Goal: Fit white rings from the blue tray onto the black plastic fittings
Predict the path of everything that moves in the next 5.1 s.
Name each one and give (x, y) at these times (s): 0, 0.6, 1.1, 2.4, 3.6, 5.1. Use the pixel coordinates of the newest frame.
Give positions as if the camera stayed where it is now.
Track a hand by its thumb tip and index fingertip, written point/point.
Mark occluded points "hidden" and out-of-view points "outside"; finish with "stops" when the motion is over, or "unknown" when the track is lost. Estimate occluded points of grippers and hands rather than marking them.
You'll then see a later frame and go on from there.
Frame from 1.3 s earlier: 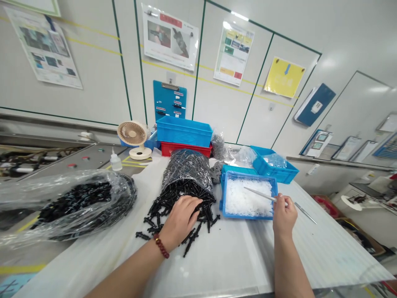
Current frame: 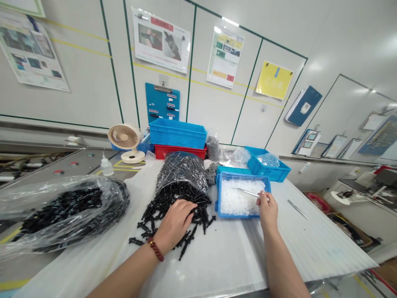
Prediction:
thin metal pick tool: (251, 194) (262, 190) (262, 190) (259, 192) (219, 216) (254, 192)
left hand: (192, 212)/(198, 206) (192, 212)/(198, 208) (192, 212)/(198, 209) (192, 213)/(198, 210) (204, 219)/(200, 221) (193, 211)/(197, 200)
right hand: (263, 190)/(259, 198) (273, 192)/(269, 197) (274, 192)/(270, 198) (268, 192)/(264, 195) (232, 207)/(231, 215) (269, 192)/(264, 196)

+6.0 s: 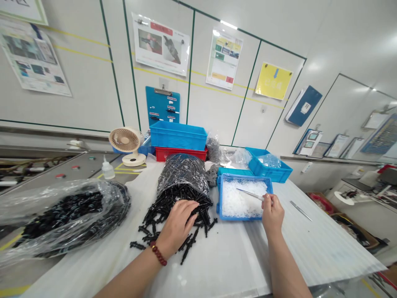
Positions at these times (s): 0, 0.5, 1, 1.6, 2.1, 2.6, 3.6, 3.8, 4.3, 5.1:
thin metal pick tool: (252, 195) (251, 195) (248, 193) (251, 196) (250, 194) (245, 194) (217, 218) (215, 223) (216, 219) (245, 191)
left hand: (195, 214)/(200, 205) (195, 214)/(200, 207) (196, 215)/(200, 208) (196, 215)/(200, 208) (196, 215)/(200, 208) (196, 215)/(200, 209) (205, 221)/(199, 226) (206, 226)/(201, 228) (206, 224)/(207, 207) (194, 212)/(197, 200)
right hand: (268, 194)/(263, 199) (265, 195)/(261, 198) (260, 193)/(255, 196) (264, 194)/(259, 198) (263, 194)/(258, 197) (255, 194)/(251, 198) (230, 208)/(229, 216) (224, 215)/(223, 223) (234, 210)/(230, 215) (259, 194)/(254, 196)

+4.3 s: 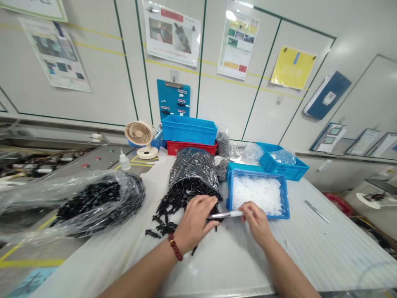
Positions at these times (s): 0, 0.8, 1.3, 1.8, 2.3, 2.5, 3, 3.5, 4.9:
thin metal pick tool: (228, 214) (258, 188) (252, 188) (252, 188) (254, 188) (254, 188) (253, 187) (253, 187) (258, 188)
left hand: (218, 218)/(219, 202) (205, 206)/(209, 195) (207, 206)/(210, 197) (207, 207)/(210, 198) (207, 207)/(211, 199) (208, 207)/(211, 201) stops
right hand: (247, 207)/(242, 211) (274, 192)/(268, 194) (265, 192)/(259, 191) (266, 193)/(260, 192) (267, 192)/(261, 192) (266, 192)/(260, 192) (262, 191)/(257, 190) (261, 191)/(256, 189) (274, 191)/(268, 193)

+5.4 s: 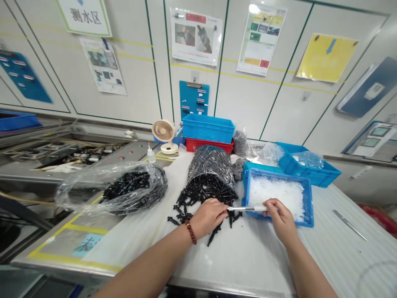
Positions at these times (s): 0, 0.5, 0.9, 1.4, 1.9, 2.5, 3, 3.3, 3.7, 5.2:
thin metal pick tool: (248, 209) (244, 212) (243, 213) (240, 217) (248, 206) (291, 193) (285, 194) (284, 193) stops
left hand: (228, 213)/(228, 212) (230, 213)/(224, 218) (231, 215)/(225, 217) (233, 220)/(229, 220) (229, 212)/(231, 201) (222, 203)/(224, 196) (222, 203)/(224, 198) (222, 203)/(225, 199) (222, 204)/(225, 200) (222, 206)/(225, 205)
right hand: (267, 202)/(263, 207) (259, 204)/(256, 211) (256, 207)/(253, 213) (251, 214)/(246, 219) (268, 204)/(261, 208) (315, 198)/(306, 201) (305, 197)/(299, 201) (304, 197)/(297, 200) (300, 197)/(293, 200) (297, 196)/(290, 198)

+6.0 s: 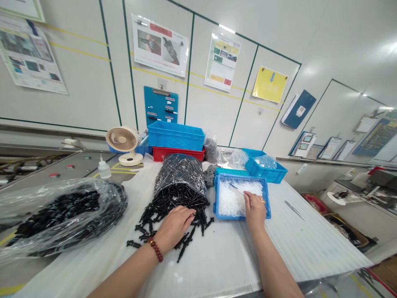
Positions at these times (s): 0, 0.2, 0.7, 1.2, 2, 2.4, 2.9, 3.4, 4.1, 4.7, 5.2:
thin metal pick tool: (241, 191) (244, 190) (250, 191) (222, 208) (211, 220) (207, 224) (212, 216) (247, 192) (240, 195) (237, 192) (239, 200)
left hand: (193, 215)/(197, 214) (193, 215)/(197, 214) (193, 214)/(197, 212) (197, 216)/(199, 206) (203, 223)/(196, 227) (206, 227)/(199, 228) (193, 211)/(196, 209) (191, 210)/(194, 209) (191, 211)/(194, 210) (192, 212)/(195, 212) (192, 213)/(196, 214)
right hand: (247, 194)/(243, 193) (256, 193)/(251, 193) (264, 192)/(258, 197) (238, 202)/(234, 205) (221, 214)/(215, 217) (215, 220)/(208, 218) (227, 209)/(224, 208) (262, 195)/(259, 198) (253, 195)/(251, 200) (249, 194)/(245, 197) (249, 196)/(247, 202)

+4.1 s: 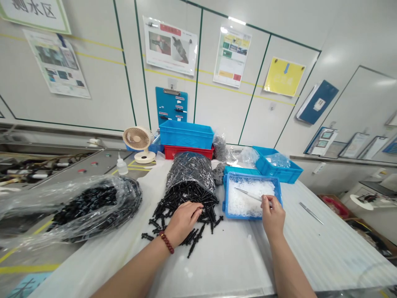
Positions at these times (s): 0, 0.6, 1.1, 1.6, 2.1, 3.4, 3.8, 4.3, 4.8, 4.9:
thin metal pick tool: (250, 195) (247, 192) (249, 200) (248, 196) (256, 198) (259, 209) (256, 206) (256, 200) (240, 208) (238, 210)
left hand: (201, 209)/(203, 208) (201, 210)/(204, 210) (202, 210)/(205, 211) (202, 210)/(205, 212) (202, 211)/(205, 212) (201, 211)/(204, 212) (203, 212)/(206, 213) (206, 215)/(210, 214) (211, 221)/(218, 210) (212, 222)/(218, 210)
right hand: (264, 196)/(262, 200) (260, 194)/(255, 197) (259, 197)/(257, 203) (263, 193)/(259, 199) (275, 193)/(270, 201) (272, 196)/(275, 211) (269, 194)/(268, 206) (275, 193)/(270, 202) (258, 197)/(254, 205) (255, 198)/(252, 206)

